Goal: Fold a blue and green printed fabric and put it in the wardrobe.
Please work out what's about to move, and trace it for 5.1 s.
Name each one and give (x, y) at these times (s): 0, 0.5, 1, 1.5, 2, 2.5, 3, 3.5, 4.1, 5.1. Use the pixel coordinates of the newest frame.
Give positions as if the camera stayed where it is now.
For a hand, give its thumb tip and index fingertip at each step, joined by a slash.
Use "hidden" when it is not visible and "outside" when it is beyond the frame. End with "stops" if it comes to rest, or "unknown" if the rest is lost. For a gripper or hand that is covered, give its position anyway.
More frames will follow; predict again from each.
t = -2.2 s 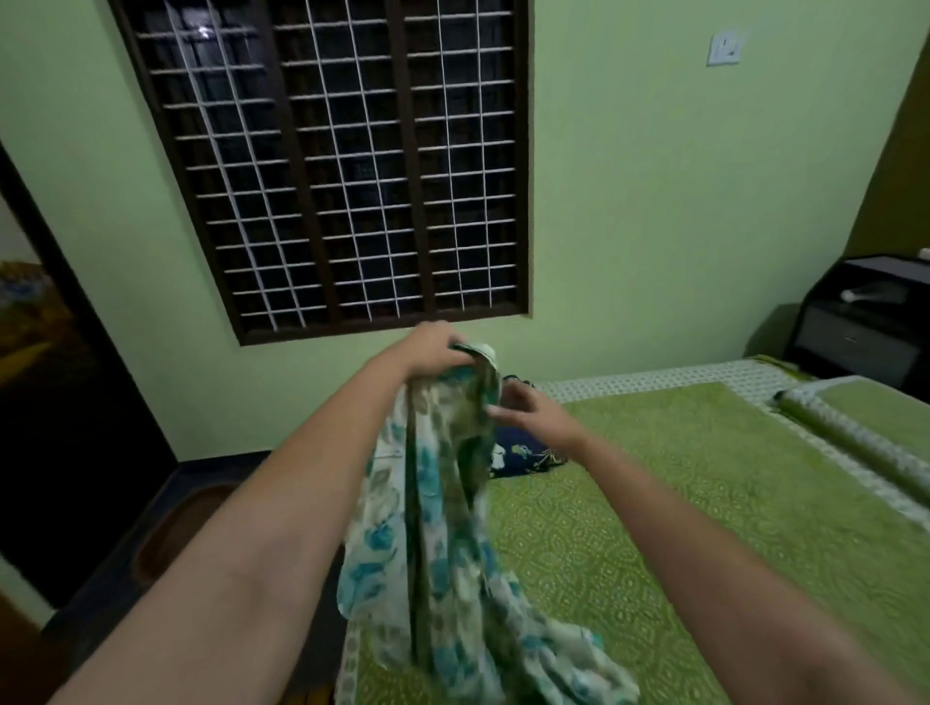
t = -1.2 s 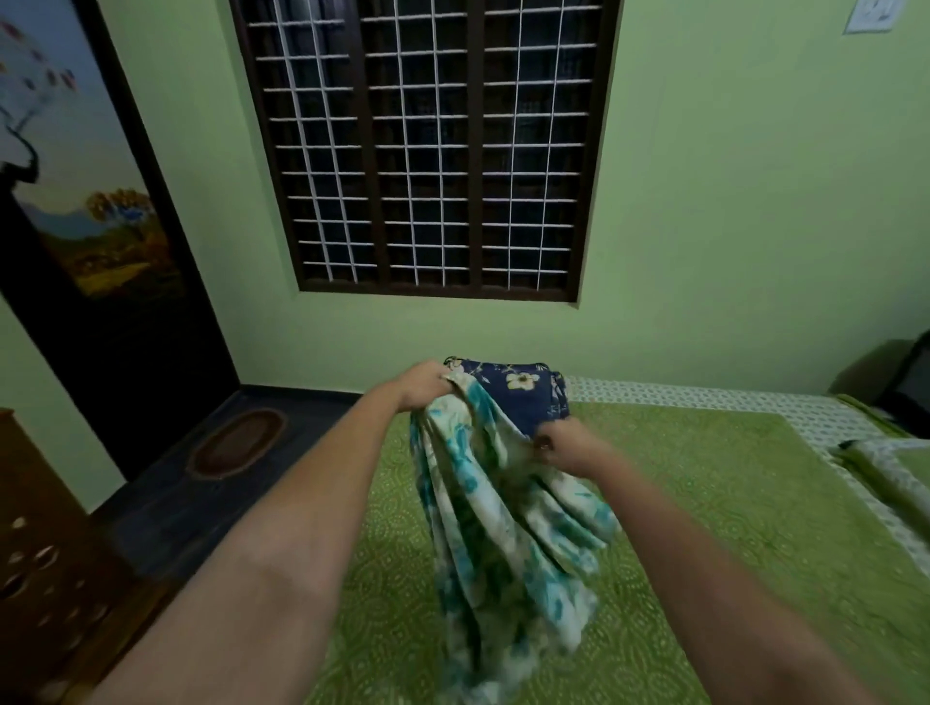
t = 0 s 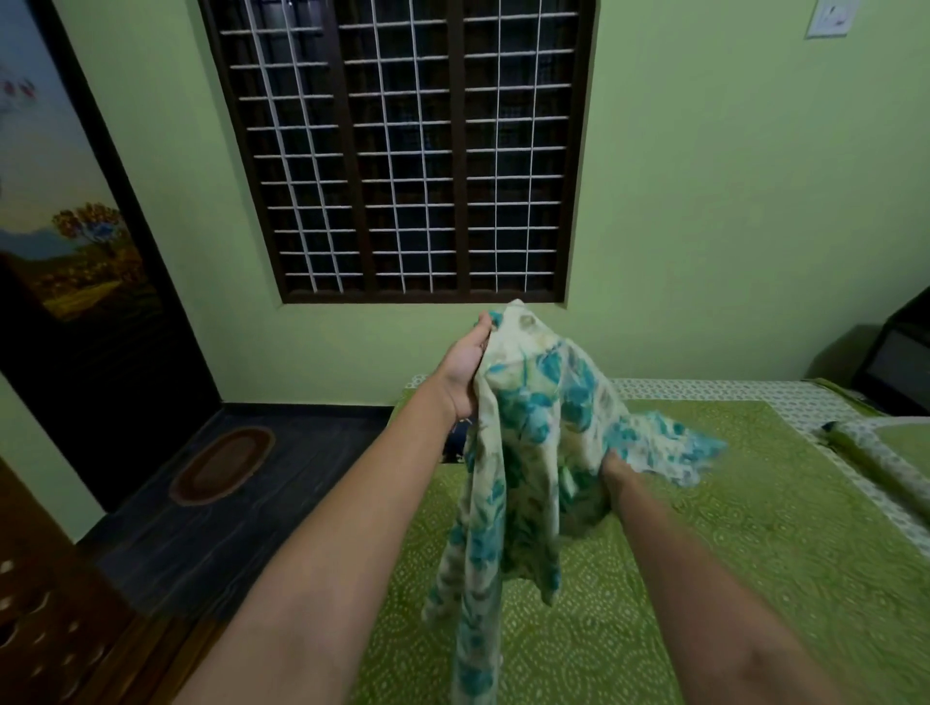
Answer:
blue and green floral fabric: (530, 443) (515, 517) (504, 520) (513, 527) (518, 486) (514, 452) (534, 374) (576, 406) (542, 429) (598, 533)
left hand: (490, 316)/(538, 344) (380, 362)/(419, 378) (366, 364)/(370, 376) (389, 420)/(389, 426) (389, 339)/(367, 329) (377, 311)/(366, 327) (408, 182)/(419, 182) (578, 240)/(582, 216) (552, 245)/(543, 240) (550, 392)/(546, 389)
right hand: (608, 447)/(602, 471) (622, 434)/(603, 453) (637, 390)/(635, 406) (645, 397)/(646, 410) (665, 325)/(681, 332) (677, 311)/(696, 330) (693, 194)/(688, 195) (570, 224)/(572, 227) (580, 286)/(593, 296) (720, 413)/(749, 420)

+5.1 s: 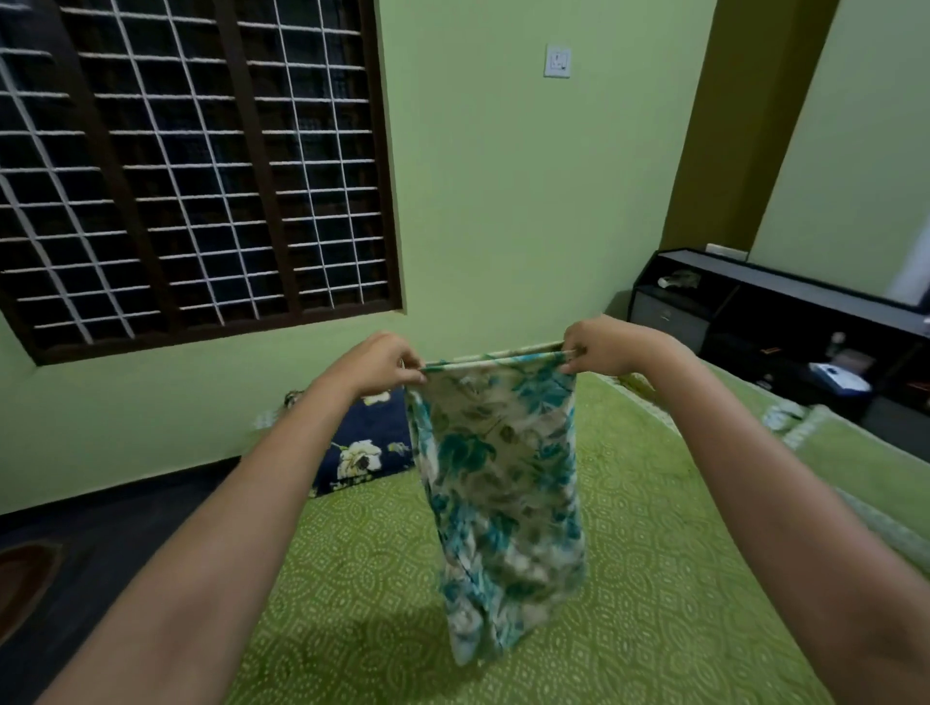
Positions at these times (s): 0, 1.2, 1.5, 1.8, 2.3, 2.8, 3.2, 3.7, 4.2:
blue and green floral fabric: (501, 494) (666, 555) (608, 445) (590, 354) (571, 499) (570, 522) (594, 632) (587, 594) (595, 613)
left hand: (433, 384)/(428, 383) (597, 429)/(585, 417) (542, 345)/(543, 346) (545, 335)/(549, 331) (568, 615)/(574, 594) (570, 627)/(574, 626) outside (575, 548)/(560, 528) (592, 583)/(578, 562)
right hand: (565, 368)/(584, 368) (695, 404)/(696, 392) (638, 330)/(635, 336) (643, 319)/(635, 319) (647, 584)/(644, 577) (639, 636)/(638, 635) outside (586, 546)/(580, 527) (596, 576)/(597, 559)

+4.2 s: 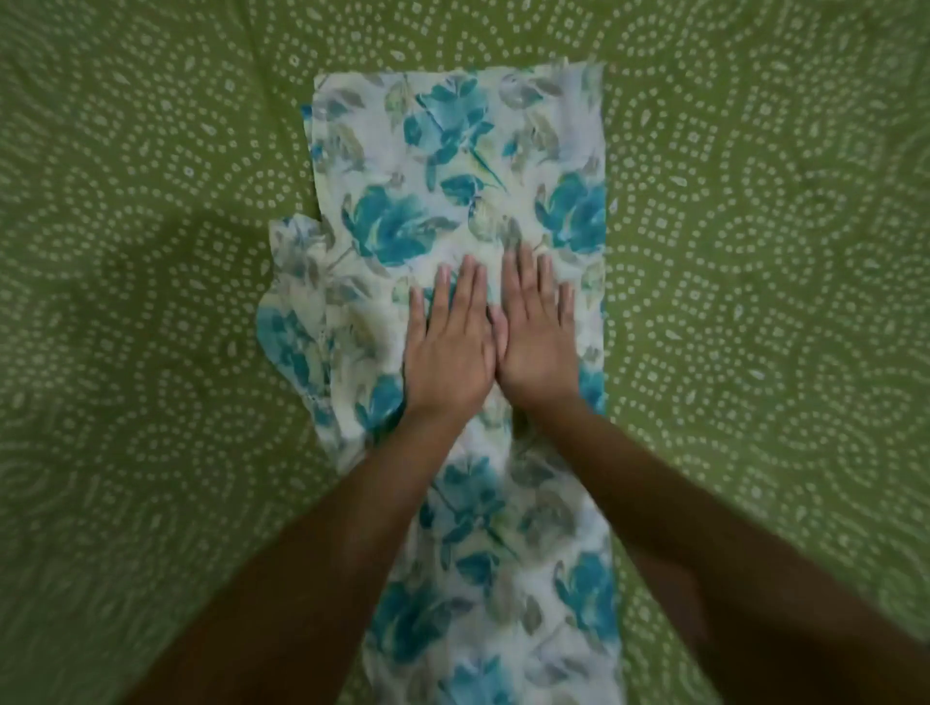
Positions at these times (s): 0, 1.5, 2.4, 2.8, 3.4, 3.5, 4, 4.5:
blue and green floral fabric: (472, 407) (427, 434) (363, 454) (409, 438) (414, 440) (422, 428) (403, 446) (385, 445)
left hand: (485, 342)/(468, 287) (106, 436)/(117, 432) (107, 513)/(66, 467) (123, 591)/(72, 524) (206, 379)/(206, 314) (233, 376)/(244, 320) (122, 548)/(162, 517) (87, 419)/(53, 404)
right hand: (503, 325)/(524, 276) (251, 473)/(271, 405) (220, 503)/(186, 480) (212, 603)/(197, 546) (289, 383)/(256, 362) (343, 374)/(290, 351) (332, 402)/(292, 366) (320, 398)/(293, 363)

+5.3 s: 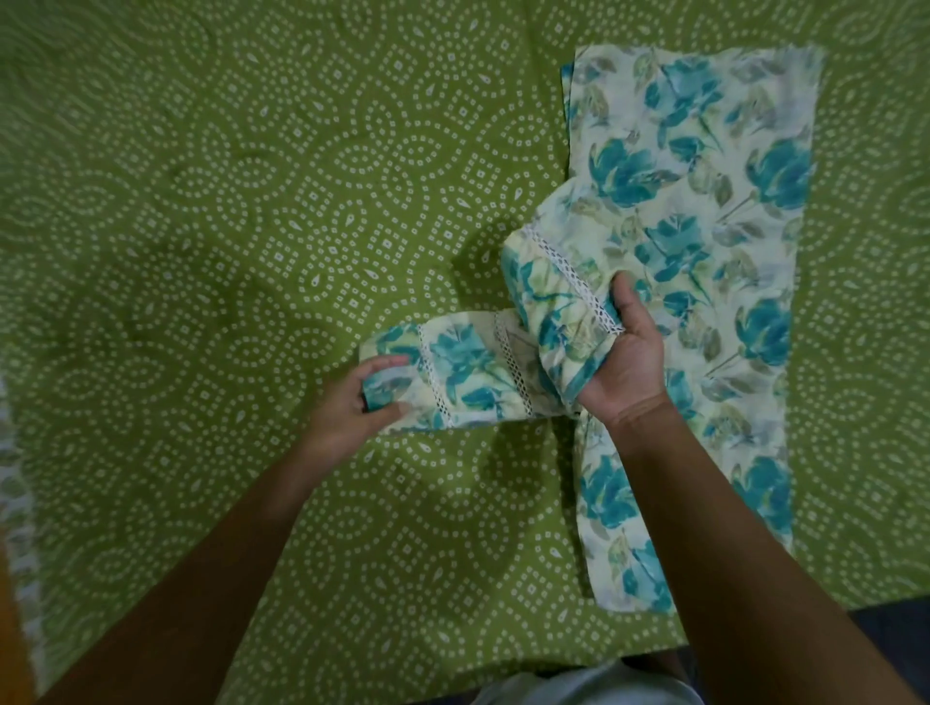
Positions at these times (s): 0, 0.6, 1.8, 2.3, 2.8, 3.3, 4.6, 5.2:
blue and green floral fabric: (676, 323) (667, 329) (700, 330) (687, 320) (675, 304) (696, 229) (689, 216) (695, 206)
left hand: (408, 411)/(412, 363) (384, 394)/(393, 409) (657, 379)/(626, 326) (638, 430)/(642, 365) (624, 459)/(626, 421) (629, 326)/(610, 326) (578, 260)/(602, 268) (635, 181)/(628, 217)
right hand: (605, 274)/(538, 275) (395, 449)/(393, 400) (751, 400)/(745, 403) (787, 471)/(773, 433) (761, 452)/(727, 430) (764, 336)/(745, 355) (774, 283)/(757, 289) (782, 199)/(737, 256)

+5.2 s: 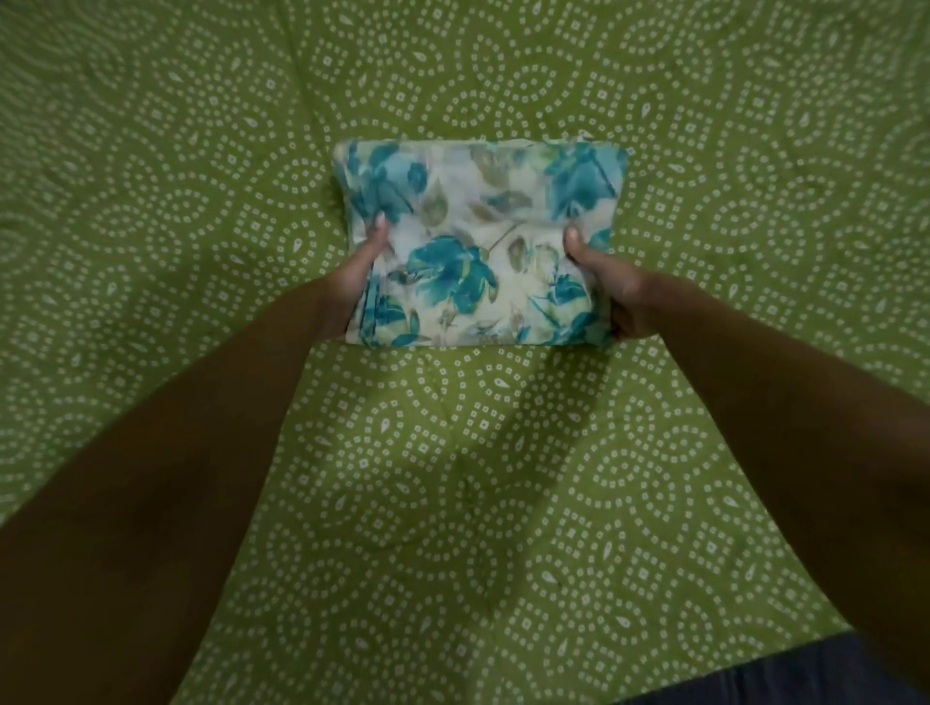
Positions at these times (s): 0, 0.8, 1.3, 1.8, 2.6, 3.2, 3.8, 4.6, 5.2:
blue and green floral fabric: (480, 244) (477, 366) (481, 354) (492, 361) hidden hidden hidden hidden hidden
left hand: (398, 225)/(424, 258) (494, 381)/(480, 325) (439, 322)/(401, 270) (351, 411)/(279, 360) unknown
right hand: (556, 233)/(545, 291) (507, 379)/(526, 326) (559, 324)/(605, 290) (562, 362)/(537, 347) unknown

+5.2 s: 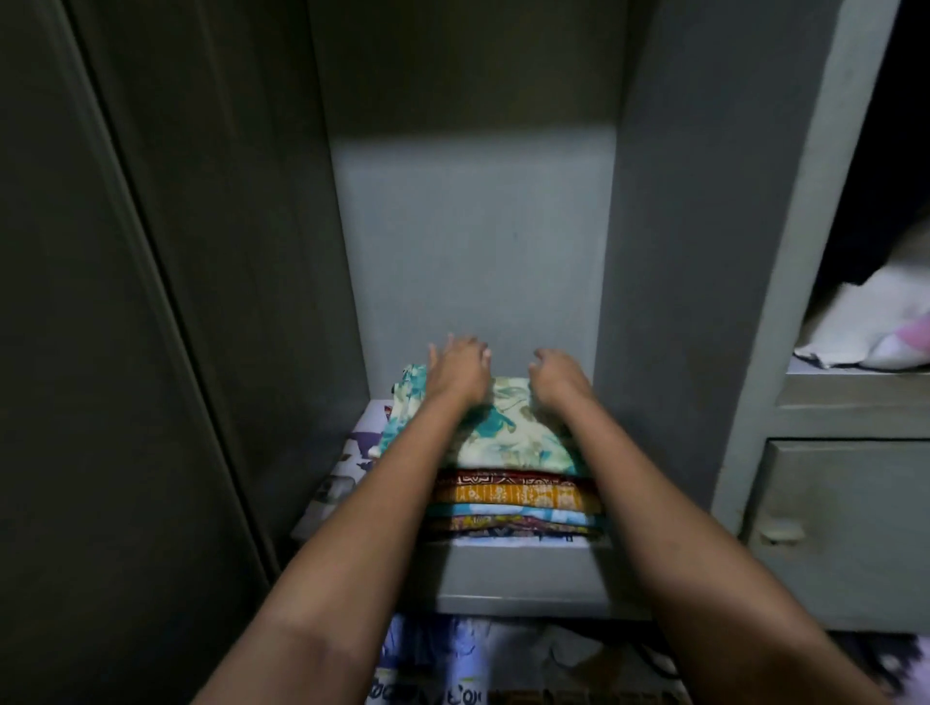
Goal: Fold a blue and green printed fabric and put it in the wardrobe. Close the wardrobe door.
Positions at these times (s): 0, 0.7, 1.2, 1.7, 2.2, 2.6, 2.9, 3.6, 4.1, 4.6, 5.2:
left hand: (484, 349)/(478, 336) (451, 365)/(409, 355) (440, 399)/(451, 415) (595, 662)/(560, 578) unknown
right hand: (534, 361)/(538, 349) (545, 380)/(576, 380) (624, 429)/(590, 461) outside unknown

